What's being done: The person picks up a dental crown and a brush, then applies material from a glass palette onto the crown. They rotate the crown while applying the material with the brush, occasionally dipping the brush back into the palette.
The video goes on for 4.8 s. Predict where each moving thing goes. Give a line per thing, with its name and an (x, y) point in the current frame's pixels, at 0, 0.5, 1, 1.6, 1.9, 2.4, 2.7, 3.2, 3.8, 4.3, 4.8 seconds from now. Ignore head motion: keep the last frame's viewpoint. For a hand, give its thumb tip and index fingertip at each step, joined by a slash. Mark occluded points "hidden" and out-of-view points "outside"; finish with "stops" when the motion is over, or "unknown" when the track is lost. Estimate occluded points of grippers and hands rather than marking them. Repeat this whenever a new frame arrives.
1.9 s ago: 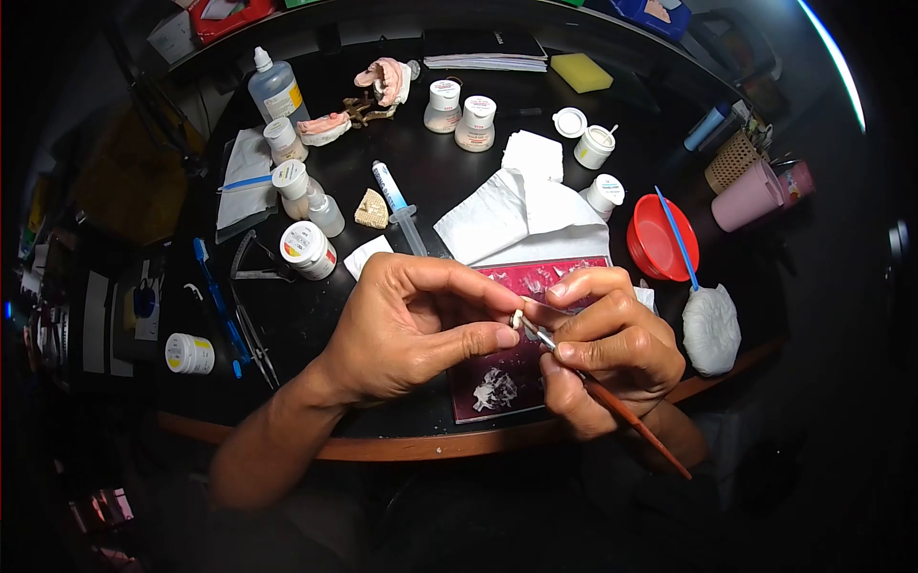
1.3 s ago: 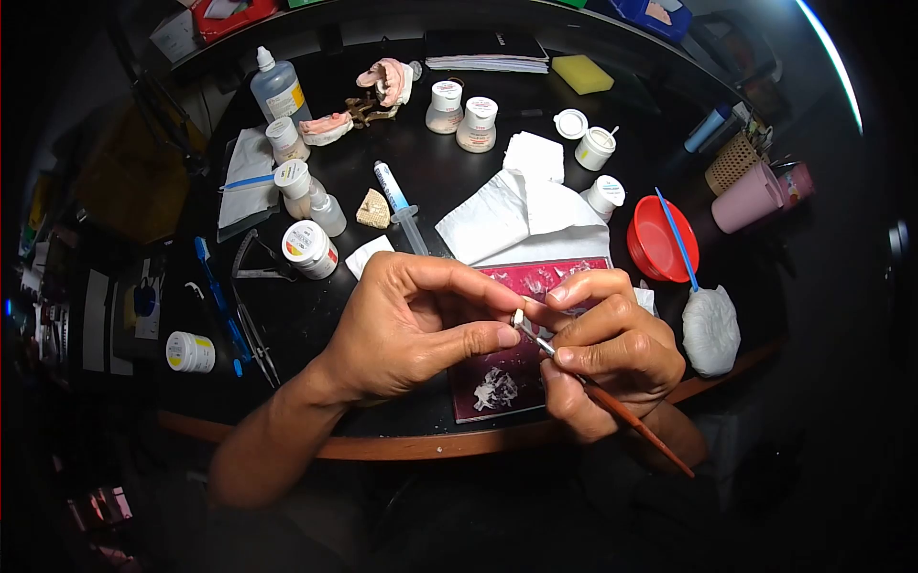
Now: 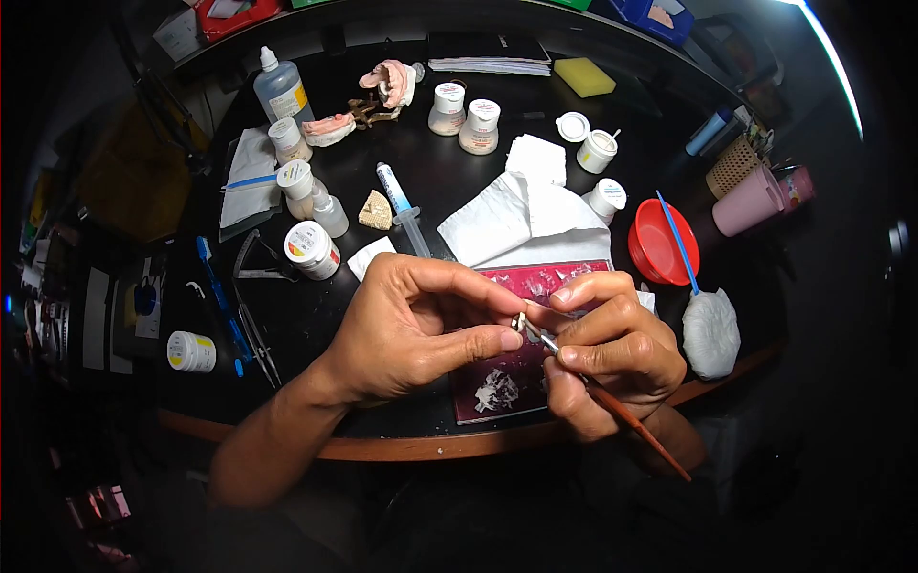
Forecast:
small white and metal dental crown: (519, 322) (520, 322) (519, 322) (520, 320) (520, 321) (518, 321) (516, 313) (508, 302) (505, 298) (504, 297) (491, 282)
fine brush with orange-brown handle: (608, 401) (610, 401) (609, 401) (610, 400) (610, 401) (612, 399) (616, 388) (712, 256) (768, 343) (778, 368) (586, 429)
left hand: (506, 345)/(518, 311) (506, 347)/(519, 313) (505, 349)/(518, 311) (507, 344)/(521, 308) (507, 346)/(521, 311) (504, 343)/(516, 310) (505, 333)/(510, 301) (503, 321)/(507, 290) (499, 314)/(499, 288) (502, 315)/(497, 290) (488, 303)/(481, 272)
right hand: (552, 357)/(566, 358) (555, 358)/(568, 359) (553, 358)/(567, 359) (556, 356)/(569, 357) (554, 357)/(566, 354) (559, 353)/(570, 356) (570, 345)/(586, 345) (675, 247)/(674, 248) (749, 320)/(750, 313) (763, 337)/(761, 338) (533, 394)/(531, 377)

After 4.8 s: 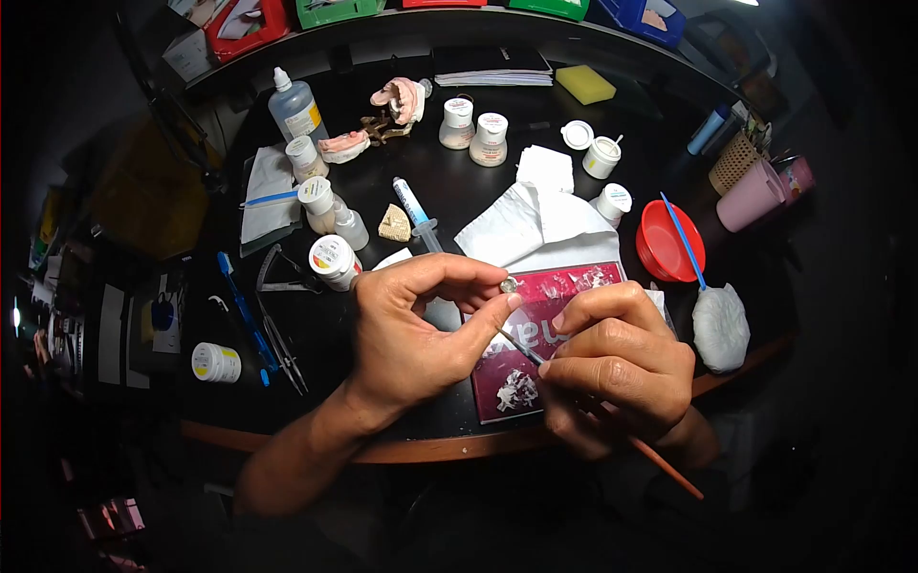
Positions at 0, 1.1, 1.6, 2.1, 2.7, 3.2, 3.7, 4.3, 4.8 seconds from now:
fine brush with orange-brown handle: (602, 414) (619, 335) (611, 374) (613, 387) stops
left hand: (507, 304)/(500, 276) (518, 311)/(516, 282) (515, 307)/(500, 286) (516, 321)/(505, 298) (516, 325)/(503, 304) unknown
right hand: (552, 385)/(550, 367) (558, 307)/(564, 285) (562, 336)/(578, 329) (564, 342)/(589, 347) (552, 342)/(577, 350) (552, 342)/(581, 353) (559, 342)/(582, 343) (559, 343)/(581, 343) (559, 343)/(586, 353)

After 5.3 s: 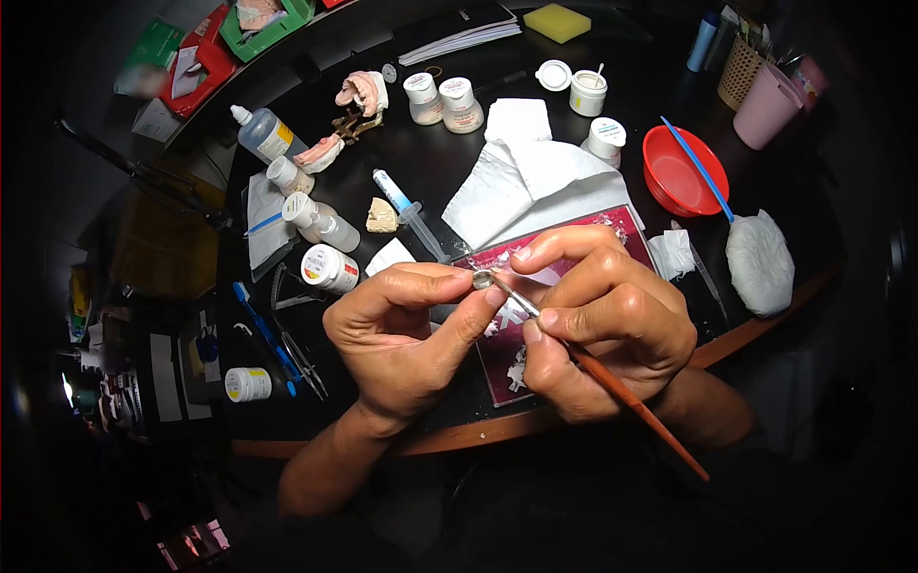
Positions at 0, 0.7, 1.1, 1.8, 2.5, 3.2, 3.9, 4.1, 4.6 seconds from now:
left hand: (492, 309)/(464, 288) (491, 308)/(463, 287) (482, 293)/(468, 271) (483, 293)/(463, 265) (485, 294)/(471, 268) (488, 298)/(467, 278) (481, 289)/(489, 256) (480, 290)/(497, 264) (477, 289)/(496, 260)

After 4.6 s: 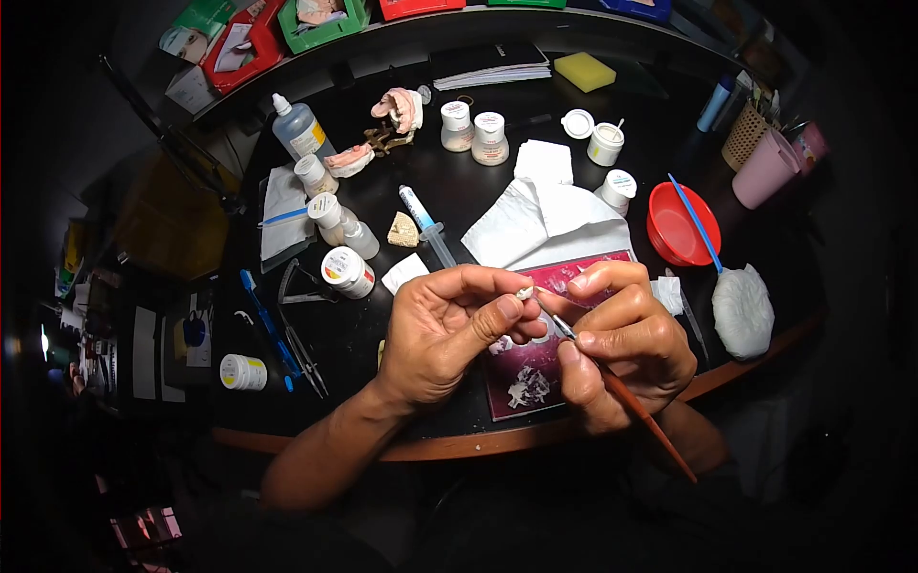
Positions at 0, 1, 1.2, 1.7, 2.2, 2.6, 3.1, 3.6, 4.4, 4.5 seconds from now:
small white and metal dental crown: (525, 294) (469, 246) (470, 244) (480, 253) (493, 265) (504, 283) (497, 316) (499, 331) stops
fine brush with orange-brown handle: (618, 388) (580, 411) (563, 405) (560, 404) (591, 408) (648, 361) (606, 403) (599, 419) stops
left hand: (508, 305)/(525, 283) (463, 267)/(466, 230) (448, 265)/(451, 231) (477, 272)/(474, 239) (484, 284)/(487, 254) (483, 298)/(499, 267) (476, 327)/(495, 299) (477, 342)/(501, 315) stops
right hand: (562, 343)/(583, 342) (534, 381)/(540, 379) (521, 379)/(524, 374) (517, 375)/(521, 372) (543, 371)/(553, 369) (581, 334)/(586, 309) (541, 361)/(561, 360) (537, 373)/(555, 376) (530, 377)/(547, 380) (530, 377)/(547, 380)

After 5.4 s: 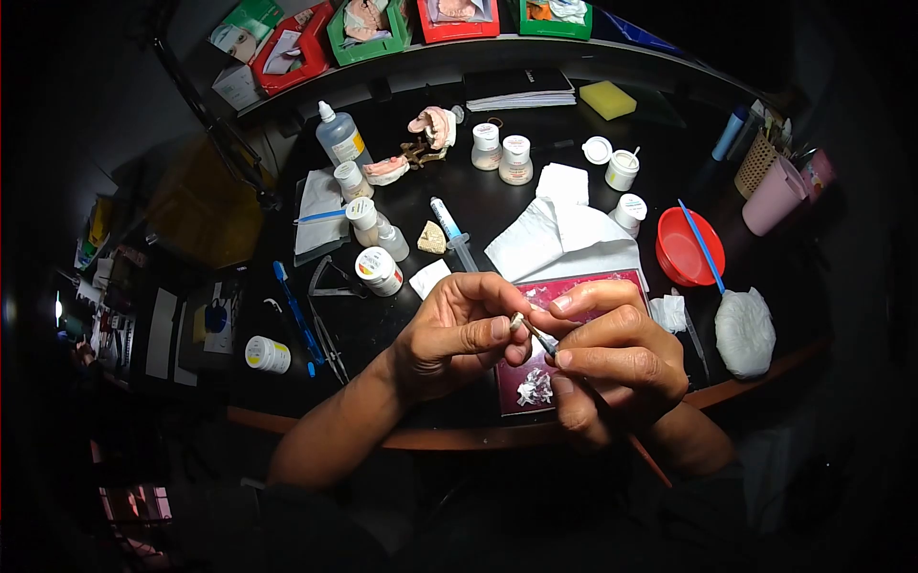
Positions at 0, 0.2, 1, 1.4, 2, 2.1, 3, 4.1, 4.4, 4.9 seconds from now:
right hand: (550, 365)/(561, 357) (551, 366)/(560, 356) (550, 370)/(560, 360) (550, 370)/(560, 359) (549, 371)/(559, 361) (549, 371)/(560, 360) (548, 368)/(562, 359) (537, 381)/(552, 367) stops

